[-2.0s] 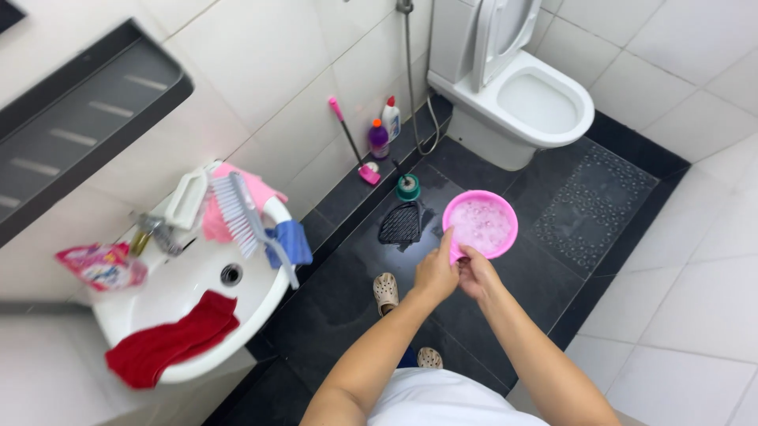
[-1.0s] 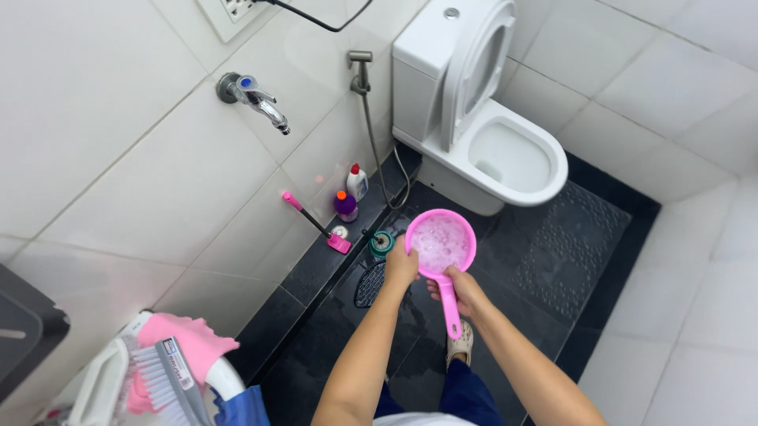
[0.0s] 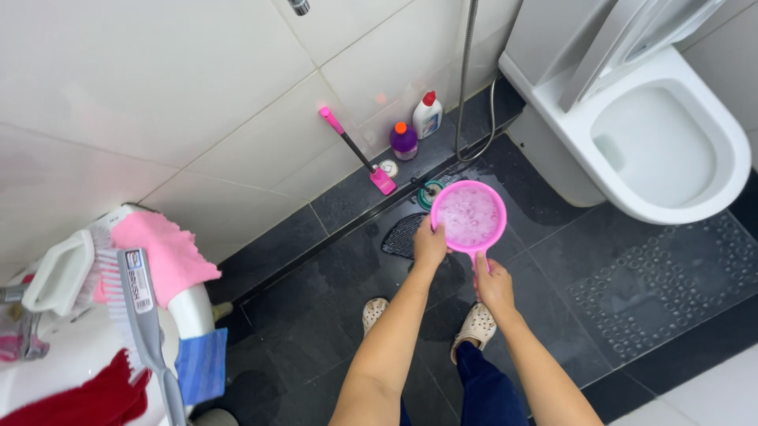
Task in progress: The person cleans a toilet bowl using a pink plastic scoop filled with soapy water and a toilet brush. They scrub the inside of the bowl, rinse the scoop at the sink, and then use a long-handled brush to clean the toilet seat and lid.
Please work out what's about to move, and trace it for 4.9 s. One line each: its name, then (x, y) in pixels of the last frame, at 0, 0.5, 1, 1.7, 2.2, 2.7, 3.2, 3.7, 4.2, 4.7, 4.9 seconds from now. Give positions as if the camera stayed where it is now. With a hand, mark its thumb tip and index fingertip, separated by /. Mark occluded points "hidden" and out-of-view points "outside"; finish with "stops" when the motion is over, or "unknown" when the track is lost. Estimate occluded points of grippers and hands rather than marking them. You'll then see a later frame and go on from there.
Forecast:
pink plastic water scoop: (469, 219) (473, 240) (467, 234) (474, 238) (520, 278) (665, 336) (732, 279) (729, 211) (736, 193) (742, 181) (744, 174)
black-handled toilet brush with white bristles: (423, 188) (423, 188) (423, 188) (421, 206) (450, 230) (563, 256) (611, 196) (612, 182) (634, 187) (635, 178) (641, 183)
left hand: (442, 223)/(441, 215) (444, 229)/(445, 228) (419, 198)/(405, 176) (416, 220)/(420, 220) (418, 258)/(426, 256) (532, 301)/(538, 301) (595, 247)/(595, 239) (591, 200)/(586, 208) (628, 207)/(618, 199) (631, 200)/(622, 192) (631, 207)/(624, 197)
right hand: (478, 252)/(473, 273) (469, 269)/(460, 287) (465, 261)/(458, 277) (471, 264)/(463, 279) (510, 312)/(498, 325) (635, 373)/(618, 385) (688, 319)/(682, 322) (710, 242)/(696, 251) (721, 226)/(715, 241) (727, 213)/(723, 230) (727, 206)/(721, 223)

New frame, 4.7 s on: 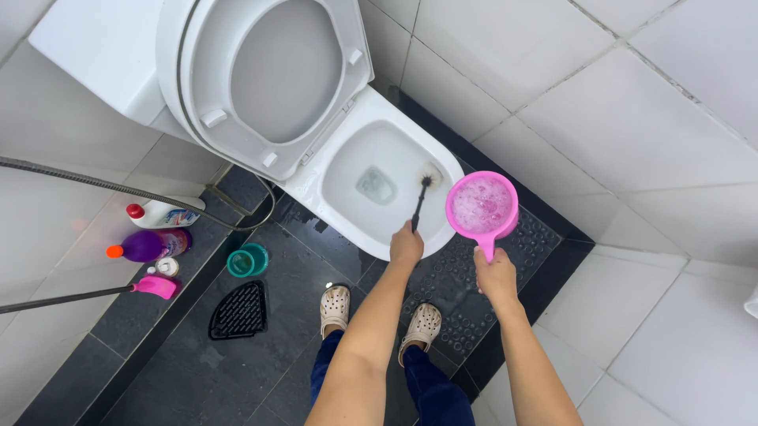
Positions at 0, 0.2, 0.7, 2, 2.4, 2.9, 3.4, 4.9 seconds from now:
pink plastic water scoop: (482, 207) (480, 201) (472, 198) (426, 183) (402, 178) (420, 225) (480, 259) (414, 174)
black-handled toilet brush with white bristles: (419, 204) (424, 208) (419, 201) (390, 200) (350, 201) (350, 217) (402, 246) (352, 190)
left hand: (417, 232)/(411, 223) (417, 241)/(413, 229) (406, 219)/(404, 215) (385, 214)/(385, 210) (350, 227)/(356, 226) (344, 253)/(341, 245) (392, 267)/(389, 258) (356, 218)/(356, 212)
right hand: (476, 247)/(481, 262) (473, 241)/(476, 256) (463, 236)/(464, 250) (419, 224)/(431, 233) (398, 221)/(410, 230) (415, 267)/(419, 280) (472, 301)/(476, 311) (409, 216)/(417, 226)

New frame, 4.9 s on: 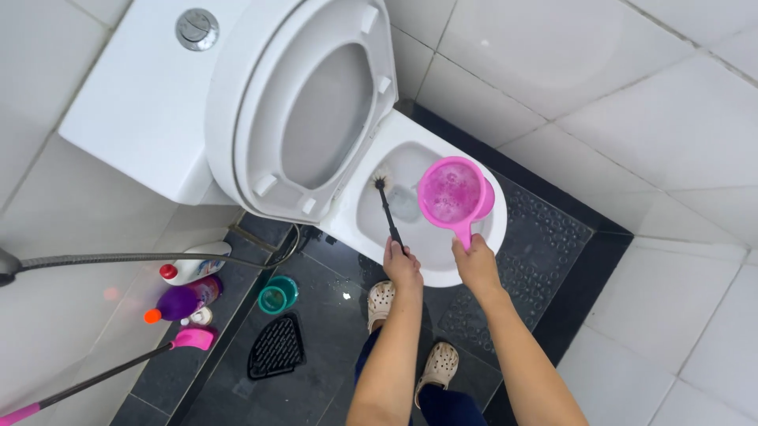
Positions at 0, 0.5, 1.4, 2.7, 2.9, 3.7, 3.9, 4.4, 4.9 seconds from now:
pink plastic water scoop: (455, 194) (431, 196) (511, 268) (475, 159) (480, 138) (548, 184) (559, 209) (582, 264) (514, 277)
black-handled toilet brush with white bristles: (387, 212) (385, 209) (437, 248) (413, 192) (422, 182) (464, 190) (469, 191) (483, 264) (428, 299)
left hand: (395, 241)/(393, 233) (382, 237)/(380, 231) (427, 258)/(424, 257) (411, 223)/(408, 214) (411, 223)/(408, 212) (443, 230)/(444, 215) (454, 232)/(451, 218) (467, 307)/(464, 289) (415, 349)/(411, 330)
right hand: (455, 239)/(464, 247) (432, 240)/(439, 249) (506, 314)/(509, 324) (473, 210)/(485, 214) (477, 190)/(488, 196) (533, 232)/(539, 244) (546, 257)/(552, 270) (569, 317)/(574, 328) (508, 331)/(519, 335)

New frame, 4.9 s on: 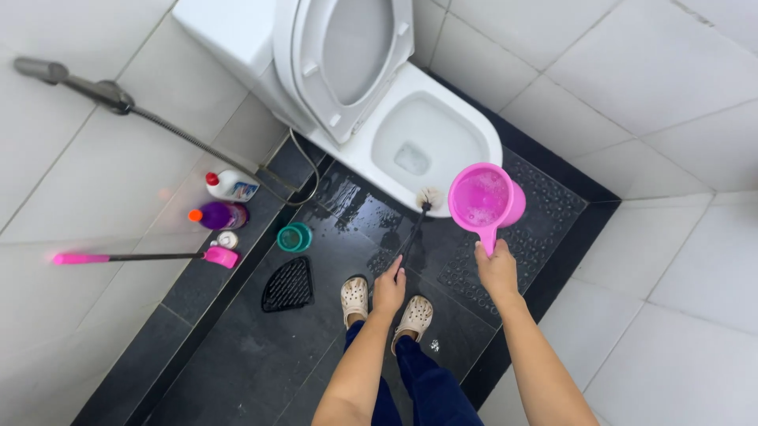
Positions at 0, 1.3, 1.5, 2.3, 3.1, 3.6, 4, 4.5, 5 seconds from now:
pink plastic water scoop: (486, 200) (405, 115) (410, 96) (484, 120) (478, 144) (467, 146) (459, 141) (453, 144) (452, 146)
black-handled toilet brush with white bristles: (416, 228) (362, 144) (372, 128) (420, 140) (414, 159) (399, 157) (395, 141) (396, 141) (401, 144)
left hand: (402, 270)/(400, 255) (357, 177)/(355, 164) (367, 162)/(364, 151) (405, 171)/(404, 164) (403, 180)/(398, 180) (390, 180)/(384, 175) (384, 156)/(379, 153) (387, 151)/(386, 153) (389, 149)/(388, 152)
right hand: (478, 244)/(488, 251) (398, 155)/(412, 159) (405, 135)/(417, 140) (474, 155)/(483, 163) (470, 177)/(476, 186) (460, 181)/(464, 190) (451, 174)/(453, 184) (441, 174)/(442, 185) (440, 174)/(442, 184)

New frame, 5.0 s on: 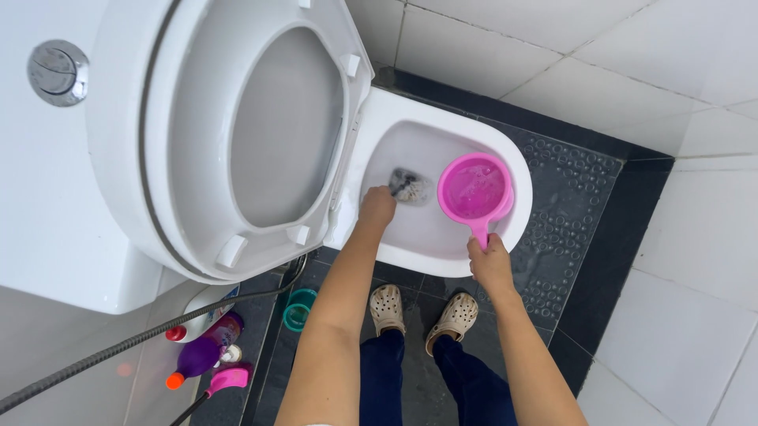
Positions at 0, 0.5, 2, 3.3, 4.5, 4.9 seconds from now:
pink plastic water scoop: (476, 191) (473, 191) (479, 192) (470, 197) (472, 197) (489, 201)
black-handled toilet brush with white bristles: (400, 186) (397, 191) (401, 198) (395, 193) (393, 196) (408, 206)
left hand: (388, 199)/(387, 199) (390, 205)/(386, 205) (399, 215)/(395, 213) (384, 205)/(381, 204) (380, 211)/(380, 213) (390, 220)/(382, 223)
right hand: (471, 237)/(475, 244) (473, 238)/(475, 244) (482, 237)/(484, 245) (477, 240)/(478, 246) (477, 242)/(477, 249) (489, 247)/(490, 256)

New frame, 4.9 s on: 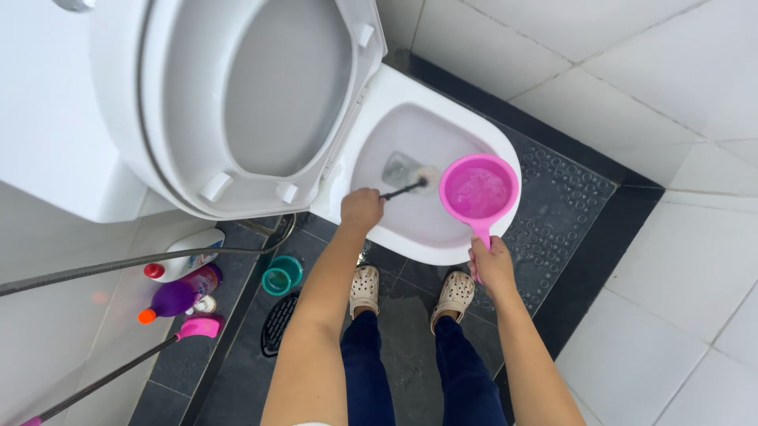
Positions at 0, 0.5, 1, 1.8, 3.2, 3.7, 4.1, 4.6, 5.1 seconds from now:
pink plastic water scoop: (480, 192) (509, 214) (515, 258) (451, 363) outside outside (307, 352) (299, 322) (303, 320)
black-handled toilet brush with white bristles: (403, 189) (445, 216) (420, 250) (381, 335) outside (222, 425) (250, 345) (252, 310) (252, 305)
left hand: (383, 200)/(375, 202) (423, 240)/(418, 240) (392, 274)/(388, 266) (375, 386)/(373, 367) outside outside (249, 372)/(250, 365) (254, 315)/(246, 306) (248, 308)/(237, 294)
right hand: (473, 236)/(473, 245) (498, 264)/(501, 273) (495, 307)/(508, 312) (458, 405)/(463, 415) outside outside (313, 395)/(321, 392) (303, 363)/(310, 357) (305, 361)/(312, 355)

